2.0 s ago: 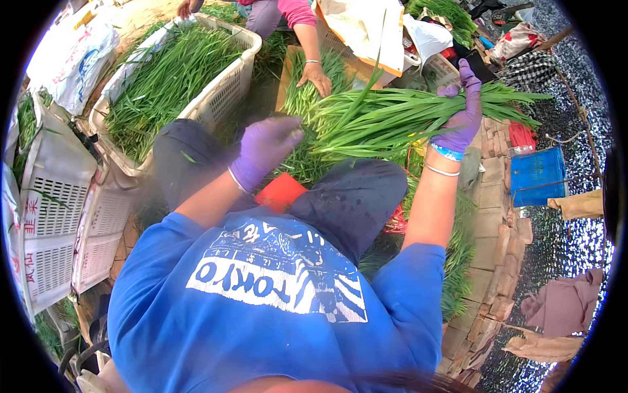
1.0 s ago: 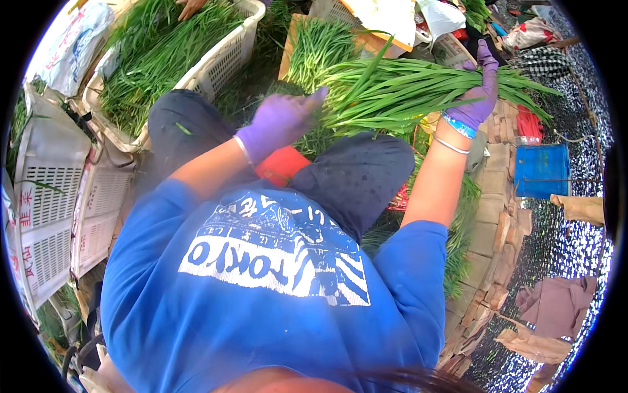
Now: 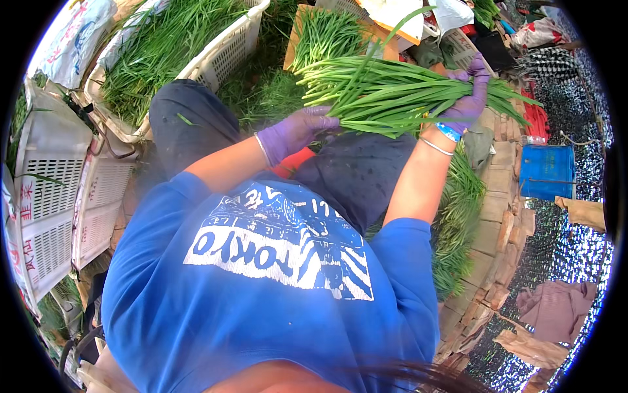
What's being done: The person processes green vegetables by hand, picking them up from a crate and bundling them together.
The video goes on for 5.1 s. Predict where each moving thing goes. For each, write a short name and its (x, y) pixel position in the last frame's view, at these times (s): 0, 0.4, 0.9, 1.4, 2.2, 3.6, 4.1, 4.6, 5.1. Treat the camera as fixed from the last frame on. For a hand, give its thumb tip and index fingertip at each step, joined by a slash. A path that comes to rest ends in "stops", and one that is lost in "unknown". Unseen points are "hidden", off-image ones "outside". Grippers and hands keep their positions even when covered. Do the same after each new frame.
bunch of green garlic chives: (402, 93) (402, 99) (414, 97) (395, 96) (434, 88) (302, 76) (275, 68) (296, 73) (304, 82)
left hand: (332, 119)/(340, 111) (327, 120)/(334, 124) (284, 138)/(281, 132) (347, 127)/(344, 115) (270, 122)/(276, 106) (303, 49)/(318, 53) (292, 130)/(302, 102) (279, 118)/(291, 112) (276, 139)/(274, 143)
right hand: (488, 71)/(481, 59) (480, 74)/(473, 64) (500, 92)/(493, 80) (482, 77)/(473, 66) (509, 65)/(501, 59) (290, 134)/(280, 124) (275, 142)/(302, 104) (274, 144)/(273, 125) (280, 144)/(282, 128)

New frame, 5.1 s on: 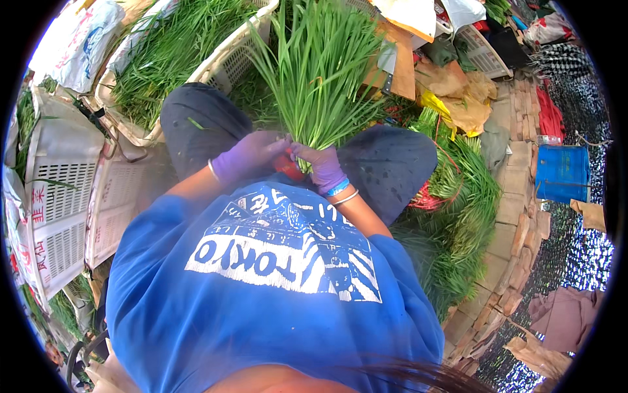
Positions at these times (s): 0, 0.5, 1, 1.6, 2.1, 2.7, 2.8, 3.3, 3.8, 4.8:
left hand: (289, 143)/(287, 146) (303, 115)/(299, 125) (290, 166)/(299, 158) (309, 128)/(310, 85) (296, 157)/(312, 146) (317, 135)/(304, 116) (314, 132)/(301, 115) (306, 135)/(303, 130) (269, 156)/(277, 151) (292, 125)/(294, 129)
right hand: (293, 148)/(295, 131) (291, 160)/(294, 139) (297, 148)/(293, 139) (289, 154)/(296, 135) (294, 154)/(298, 140) (299, 147)/(311, 123) (297, 147)/(318, 118) (294, 146)/(310, 125) (296, 152)/(298, 135) (301, 147)/(305, 132)

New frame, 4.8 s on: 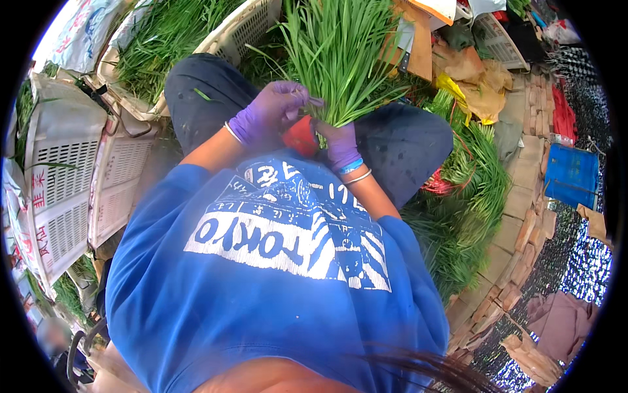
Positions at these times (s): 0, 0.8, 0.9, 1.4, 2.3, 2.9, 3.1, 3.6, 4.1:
bunch of green garlic chives: (337, 64) (342, 60) (343, 59) (340, 58) (327, 64) (337, 65) (353, 65) (330, 57) (342, 61)
left hand: (304, 97)/(307, 101) (314, 94)/(318, 94) (313, 95)/(318, 94) (321, 104)/(318, 98) (305, 101)/(311, 91) (320, 115)/(321, 111) (313, 108)/(314, 89) (306, 103)/(305, 101) (266, 65)/(277, 69)
right hand: (313, 120)/(318, 105) (320, 123)/(319, 106) (320, 123)/(319, 107) (316, 120)/(319, 111) (304, 125)/(304, 105) (323, 119)/(320, 112) (323, 121)/(321, 112) (309, 128)/(310, 120) (317, 121)/(317, 115)

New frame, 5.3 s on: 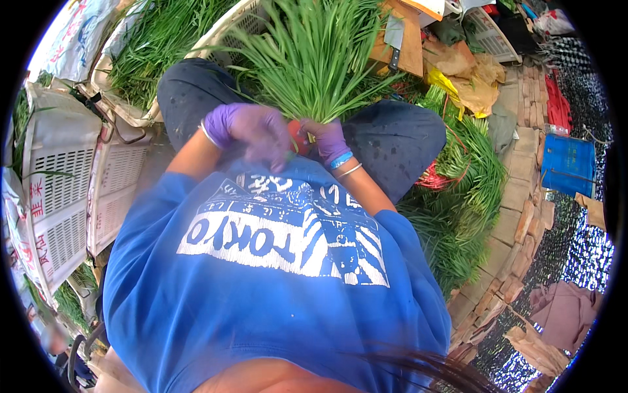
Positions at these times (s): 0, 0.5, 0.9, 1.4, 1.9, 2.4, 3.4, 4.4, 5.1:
bunch of green garlic chives: (312, 67) (309, 66) (308, 64) (274, 66) (286, 66) (302, 71) (314, 69) (295, 68) (289, 27)
left hand: (282, 153)/(278, 159) (297, 135)/(297, 129) (293, 128)/(294, 111) (286, 141)/(279, 145) (287, 114)/(294, 98) (270, 160)/(278, 157) (266, 58)/(331, 51) (282, 50)/(329, 30) (301, 55)/(328, 40)
right hand: (302, 123)/(303, 117) (296, 129)/(296, 115) (297, 127)/(295, 116) (289, 135)/(288, 124) (294, 134)/(292, 109) (302, 125)/(299, 119) (286, 137)/(277, 125) (304, 128)/(339, 82) (319, 111)/(318, 76)

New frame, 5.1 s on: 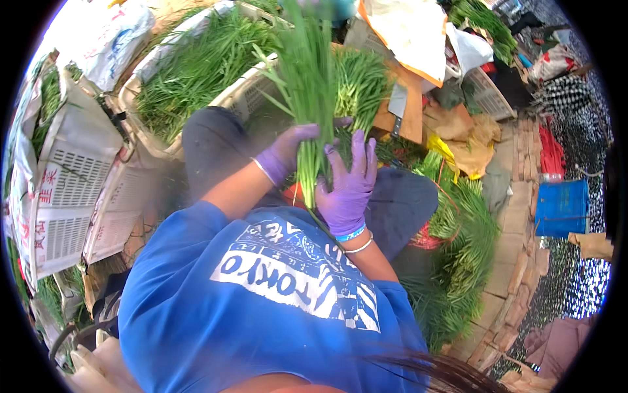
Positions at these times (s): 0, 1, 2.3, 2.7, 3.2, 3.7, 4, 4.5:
bunch of green garlic chives: (309, 98) (259, 77) (250, 96) (228, 97) (244, 98) (229, 98) (242, 69) (315, 61)
left hand: (317, 126)/(340, 113) (266, 99)/(292, 91) (238, 97)/(266, 71) (209, 94)/(246, 63) (228, 92)/(258, 66) (214, 94)/(242, 69) (239, 77)/(265, 51) (324, 88)/(338, 76)
right hand: (327, 176)/(329, 146) (291, 125)/(299, 114) (284, 138)/(277, 121) (342, 191)/(337, 187) (280, 164)/(267, 135) (320, 173)/(322, 153) (315, 143)/(355, 107) (333, 128)/(354, 92)

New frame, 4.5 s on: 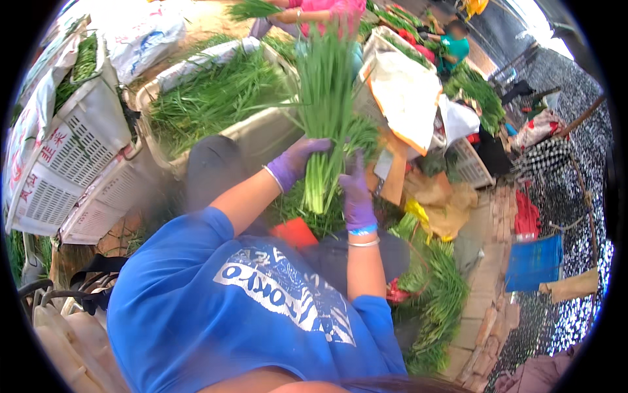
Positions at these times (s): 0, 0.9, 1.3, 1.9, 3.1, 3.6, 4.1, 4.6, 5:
bunch of green garlic chives: (324, 118) (322, 148) (451, 236) (354, 149) (342, 184) (377, 196) (416, 127) (328, 148) (352, 120)
pile of sorted garlic chives: (361, 142) (361, 142) (361, 142) (345, 133) (338, 184) (373, 195) (412, 128) (328, 148) (352, 121)
left hand: (327, 143)/(340, 134) (316, 135)/(319, 123) (271, 80)/(289, 73) (344, 155)/(320, 136) (321, 213)/(319, 202) (344, 228)/(348, 200) (392, 140)/(393, 121) (316, 163)/(317, 148) (338, 150)/(342, 137)
right hand: (328, 178)/(350, 151) (315, 212)/(340, 195) (431, 220)/(433, 219) (336, 172)/(350, 176) (325, 210)/(328, 203) (349, 224)/(349, 215) (396, 140)/(401, 134) (335, 154)/(340, 142) (342, 137)/(346, 132)

